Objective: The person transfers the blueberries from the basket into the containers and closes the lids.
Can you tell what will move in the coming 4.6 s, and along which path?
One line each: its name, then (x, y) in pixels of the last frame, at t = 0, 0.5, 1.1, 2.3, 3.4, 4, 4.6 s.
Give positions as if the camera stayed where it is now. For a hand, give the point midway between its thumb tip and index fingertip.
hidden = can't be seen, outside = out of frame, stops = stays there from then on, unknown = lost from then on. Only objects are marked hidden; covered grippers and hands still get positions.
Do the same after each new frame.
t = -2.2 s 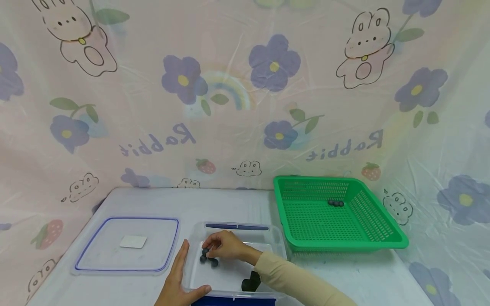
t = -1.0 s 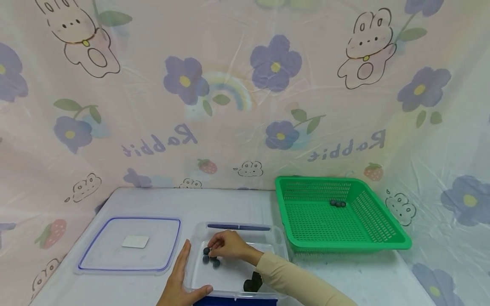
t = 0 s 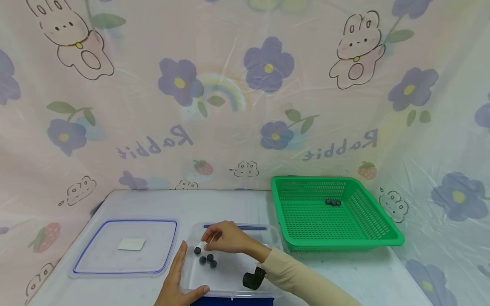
right hand: (205, 247) (215, 232) (255, 195) (320, 179) (330, 193) (332, 201) (330, 203)

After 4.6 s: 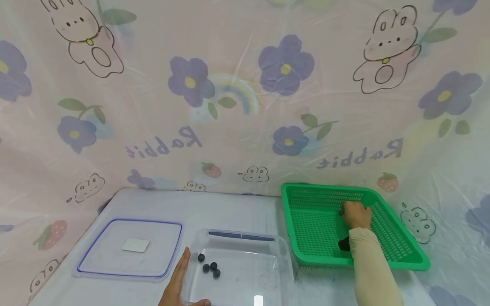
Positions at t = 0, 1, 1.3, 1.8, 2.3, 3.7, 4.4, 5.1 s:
dark blueberry: (342, 212) (341, 212) (340, 210) (340, 210) (344, 209) (341, 196) (342, 193) (331, 201)
right hand: (345, 214) (344, 213) (343, 213) (344, 216) (346, 213) (344, 199) (346, 194) (336, 202)

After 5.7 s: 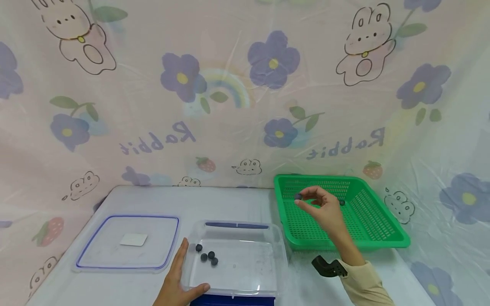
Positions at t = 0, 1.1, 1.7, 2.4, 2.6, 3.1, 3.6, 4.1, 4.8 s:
dark blueberry: (298, 197) (234, 223) (219, 229) (216, 245) (217, 250) (222, 253) (224, 257) stops
right hand: (302, 200) (237, 224) (220, 232) (216, 248) (218, 254) (223, 257) (226, 260) (226, 260) (223, 248)

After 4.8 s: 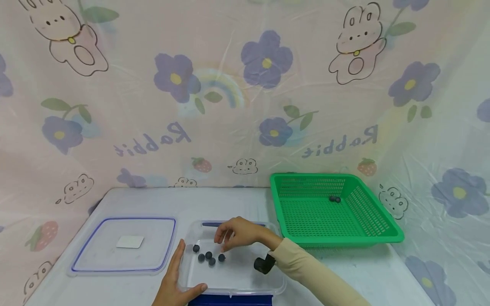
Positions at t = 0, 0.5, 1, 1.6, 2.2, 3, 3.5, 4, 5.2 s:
right hand: (219, 248) (223, 231) (236, 223) (268, 199) (298, 182) (328, 176) (339, 181) (341, 189) (341, 200)

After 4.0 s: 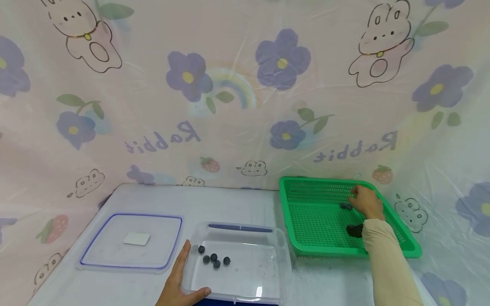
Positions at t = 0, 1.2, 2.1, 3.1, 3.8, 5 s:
dark blueberry: (349, 207) (349, 207) (348, 207) (348, 205) (350, 201) (348, 189)
right hand: (354, 196) (354, 208) (353, 210) (352, 211) (353, 203) (351, 191)

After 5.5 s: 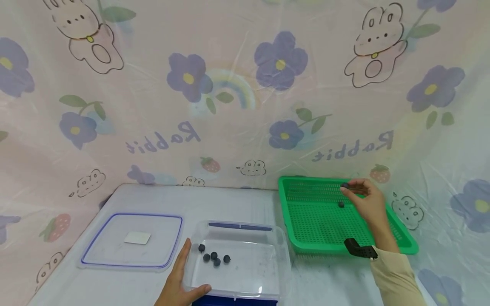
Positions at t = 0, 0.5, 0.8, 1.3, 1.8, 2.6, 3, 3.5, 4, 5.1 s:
dark blueberry: (345, 186) (337, 190) (326, 196) (302, 206) (276, 211) (238, 217) (226, 222) (218, 239) (218, 246) (221, 253)
right hand: (349, 188) (342, 193) (331, 199) (307, 210) (280, 215) (241, 220) (228, 226) (220, 242) (220, 249) (226, 254)

